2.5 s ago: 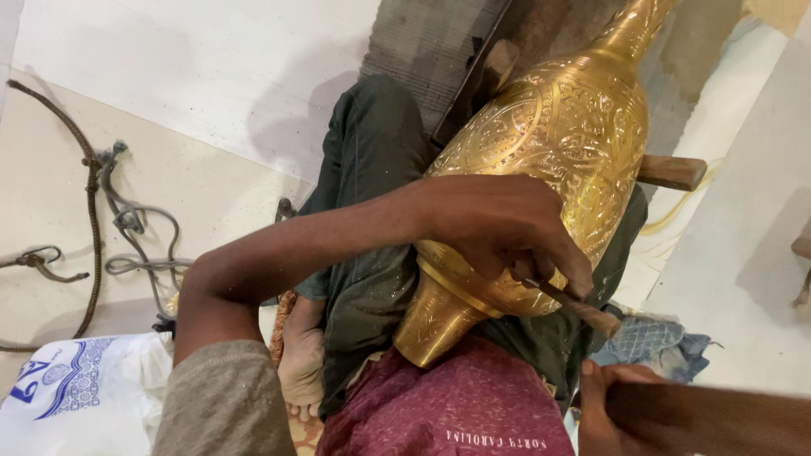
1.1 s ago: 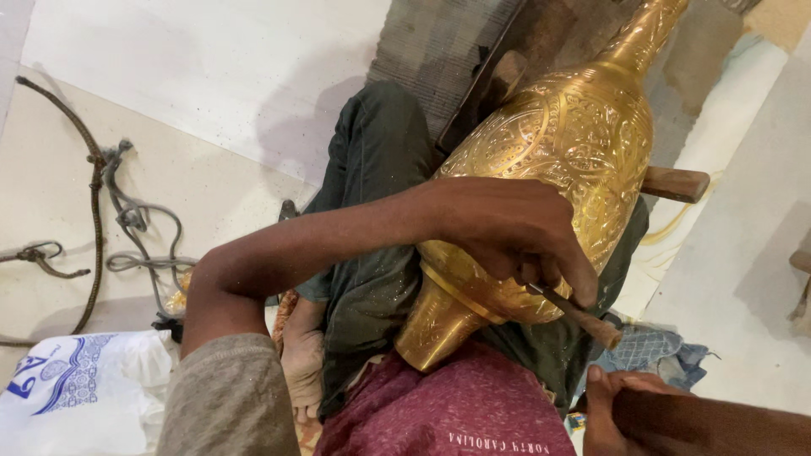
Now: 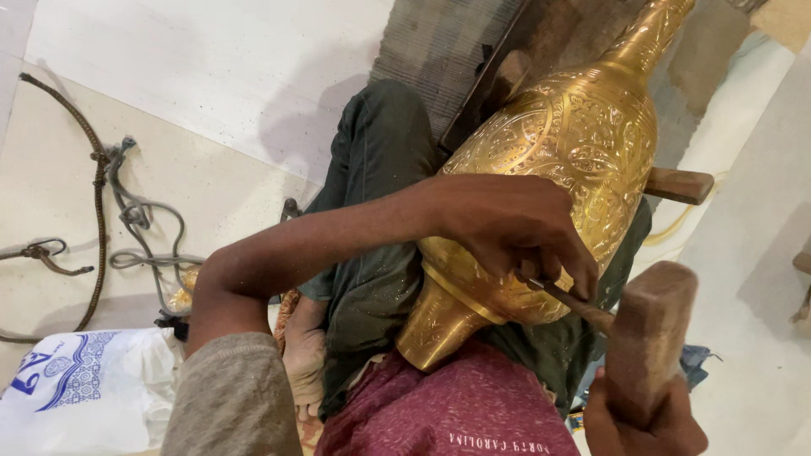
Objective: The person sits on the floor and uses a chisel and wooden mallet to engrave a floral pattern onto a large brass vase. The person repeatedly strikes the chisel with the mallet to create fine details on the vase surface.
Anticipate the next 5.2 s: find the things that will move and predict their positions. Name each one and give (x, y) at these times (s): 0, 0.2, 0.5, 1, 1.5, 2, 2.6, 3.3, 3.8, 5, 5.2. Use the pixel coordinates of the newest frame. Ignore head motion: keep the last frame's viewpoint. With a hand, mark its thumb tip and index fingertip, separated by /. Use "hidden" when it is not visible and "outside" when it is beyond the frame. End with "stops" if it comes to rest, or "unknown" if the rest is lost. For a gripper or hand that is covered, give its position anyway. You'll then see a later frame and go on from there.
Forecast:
small metal chisel: (573, 304) (578, 309) (577, 307) (576, 307) (582, 309) (573, 309) (576, 307) (580, 275) (593, 270) (584, 282) (579, 280)
wooden mallet stick: (648, 342) (716, 417) (685, 356) (686, 354) (667, 349) (712, 400) (713, 409) (653, 350) (677, 335) (711, 411) (656, 315)
left hand: (530, 275)/(583, 303) (539, 278)/(591, 307) (529, 271)/(586, 298) (528, 279)/(582, 301) (526, 273)/(585, 299) (513, 277)/(582, 296) (515, 274)/(579, 295) (530, 263)/(590, 263) (530, 266)/(590, 255) (531, 264)/(597, 265) (524, 264)/(591, 265)
right hand: (605, 386)/(626, 372) (602, 364)/(614, 372) (612, 381)/(630, 382) (594, 372)/(616, 378) (590, 367)/(622, 355) (590, 377)/(594, 397) (609, 374)/(617, 386) (588, 371)/(614, 373) (577, 360)/(604, 359) (629, 371)/(640, 391) (636, 370)/(657, 364)

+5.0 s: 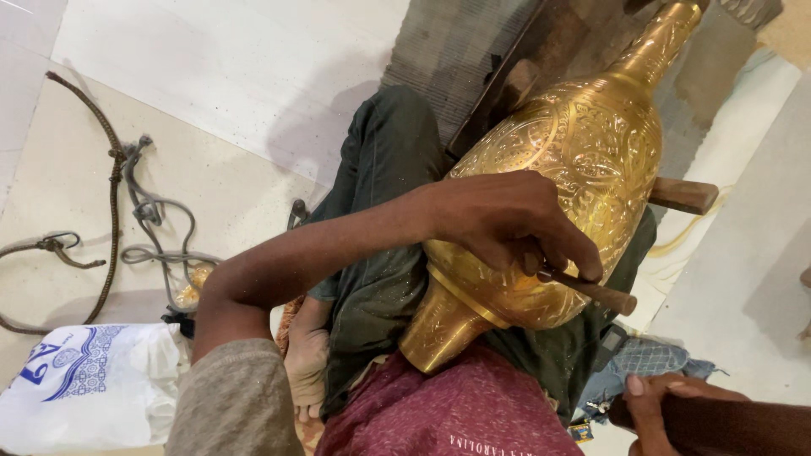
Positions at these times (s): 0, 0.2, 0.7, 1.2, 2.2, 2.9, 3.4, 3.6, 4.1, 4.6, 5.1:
small metal chisel: (588, 289) (583, 287) (586, 286) (587, 287) (589, 293) (589, 290) (588, 293) (588, 297) (587, 314) (582, 324) (413, 126)
wooden mallet stick: (716, 426) (660, 326) (742, 403) (752, 417) (721, 375) (683, 364) (766, 414) (734, 398) (721, 402) (707, 408) (691, 413)
left hand: (535, 270)/(601, 272) (529, 270)/(595, 272) (533, 270)/(595, 273) (531, 262)/(599, 273) (541, 280)/(595, 282) (542, 277)/(593, 282) (534, 274)/(593, 279) (543, 273)/(596, 282) (539, 282)/(596, 301) (538, 295)/(601, 319) (427, 168)/(428, 140)
right hand: (633, 383)/(644, 403) (640, 381)/(661, 375) (640, 378)/(661, 387) (670, 372)/(688, 389) (667, 389)/(685, 387) (673, 410)/(697, 388) (679, 384)/(697, 390) (683, 388)/(697, 397) unknown

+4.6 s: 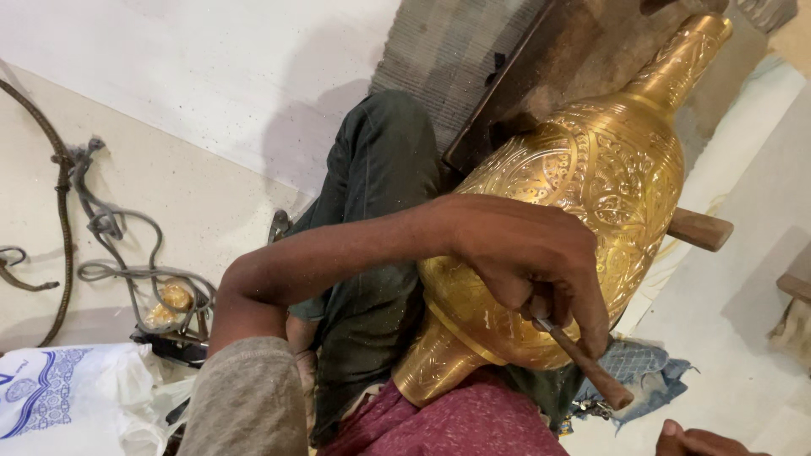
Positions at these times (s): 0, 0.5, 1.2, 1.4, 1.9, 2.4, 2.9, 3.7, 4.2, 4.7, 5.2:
small metal chisel: (584, 361) (408, 134) (340, 156) (509, 205) (550, 278) (545, 292) (554, 295) (551, 291) (562, 297) (566, 289) (554, 283)
wooden mallet stick: (685, 413) (671, 421) (602, 322) (561, 295) (555, 306) (578, 330) (608, 319) (593, 318) (593, 313) (635, 318) (595, 312)
left hand: (538, 324)/(605, 361) (422, 179)/(424, 151) (363, 185)/(349, 153) (478, 242)/(510, 196) (512, 285)/(567, 262) (493, 280)/(564, 282) (495, 288)/(570, 281) (488, 279)/(563, 282) (516, 283)/(584, 291) (512, 279)/(584, 284) (504, 274)/(569, 276)
right hand: (664, 432)/(673, 439) (553, 404)/(575, 404) (513, 356)/(530, 328) (494, 349)/(508, 335) (518, 354)/(548, 332) (552, 386)/(602, 350) (578, 382)/(627, 337) (573, 379)/(617, 337) (587, 375)/(632, 333) stops

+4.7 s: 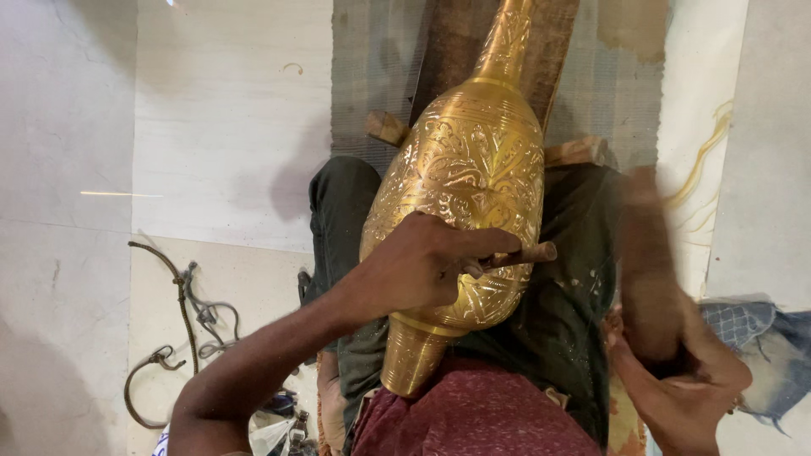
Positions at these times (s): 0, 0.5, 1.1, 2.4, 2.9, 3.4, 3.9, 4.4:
small metal chisel: (517, 257) (507, 256) (510, 258) (509, 247) (519, 247) (512, 241) (509, 232) (510, 234)
wooden mallet stick: (649, 269) (604, 277) (609, 274) (617, 263) (673, 260) (650, 268) (664, 267) (669, 264)
left hand: (467, 265)/(527, 246) (460, 263)/(515, 245) (454, 269)/(520, 239) (455, 259)/(513, 230) (453, 258)/(513, 232) (451, 256)/(509, 225) (453, 256)/(502, 216) (461, 245)/(506, 217)
right hand: (621, 337)/(645, 288) (622, 344)/(648, 283) (629, 342)/(669, 286) (641, 334)/(657, 265) (663, 337)/(691, 276) (668, 334)/(682, 293) (672, 332)/(691, 265) (681, 325)/(703, 262)

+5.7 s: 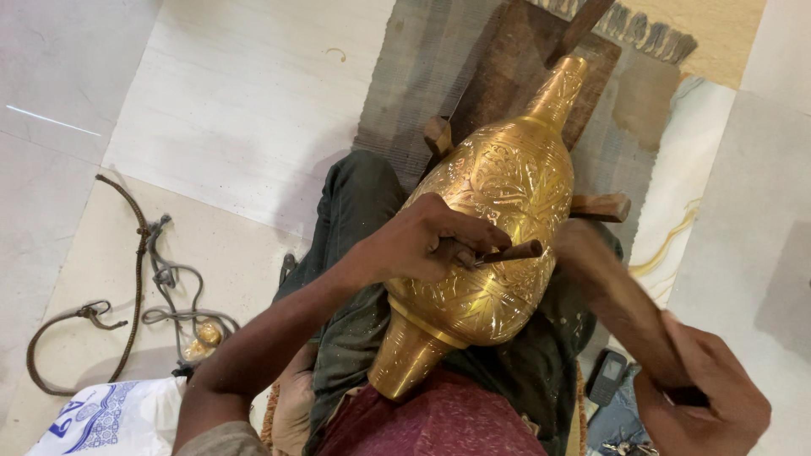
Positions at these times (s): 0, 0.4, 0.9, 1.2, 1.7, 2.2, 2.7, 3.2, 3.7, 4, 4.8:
small metal chisel: (508, 255) (508, 249) (512, 247) (514, 248) (508, 244) (500, 228) (492, 227) (493, 249) stops
wooden mallet stick: (625, 308) (633, 305) (670, 297) (641, 303) (676, 293) (625, 298) (612, 339) (640, 301) (612, 300) (615, 301) (613, 295)
left hand: (447, 263)/(505, 235) (449, 263)/(507, 231) (449, 266)/(509, 229) (450, 266)/(510, 230) (458, 261)/(507, 228) (465, 248)/(499, 210) (448, 254)/(486, 216) (447, 245)/(491, 232) (448, 260)/(490, 233) (446, 251)/(492, 233) (448, 243)/(494, 228)
right hand: (647, 373)/(677, 318) (646, 369)/(657, 331) (650, 372)/(666, 309) (653, 366)/(676, 305) (648, 368)/(665, 308) (659, 370)/(668, 303) (568, 383)/(596, 351) (617, 379)/(665, 321) (646, 393)/(656, 310) (635, 370)/(658, 285) (656, 378)/(676, 290)

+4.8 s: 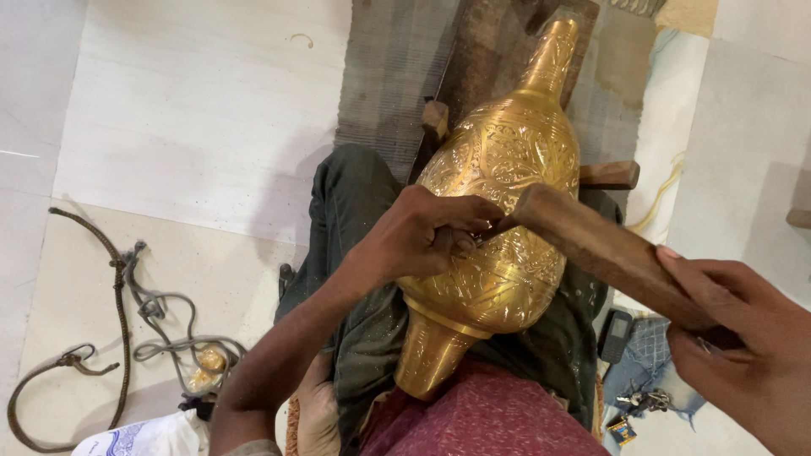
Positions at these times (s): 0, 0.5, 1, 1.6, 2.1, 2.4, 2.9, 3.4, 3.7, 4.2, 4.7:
small metal chisel: (499, 228) (500, 214) (503, 214) (500, 213) (494, 205) (497, 210) (491, 199) (494, 201) (490, 196) (488, 197) (494, 194)
wooden mallet stick: (621, 260) (703, 216) (638, 238) (636, 232) (694, 183) (635, 223) (683, 178) (628, 215) (677, 175) (621, 206) (649, 185)
left hand: (452, 230)/(501, 210) (457, 231)/(498, 203) (455, 240)/(497, 201) (448, 236)/(497, 195) (447, 232)/(493, 194) (444, 234)/(492, 196) (454, 232)/(490, 192) stops
right hand: (672, 334)/(684, 247) (675, 328)/(689, 233) (684, 318)/(683, 227) (683, 297)/(686, 211) (684, 297)/(679, 210) (688, 289)/(683, 201) (674, 276)/(681, 199) (680, 283)/(669, 196) (684, 272)/(681, 196) (682, 270)/(670, 185) (680, 256)/(673, 163)

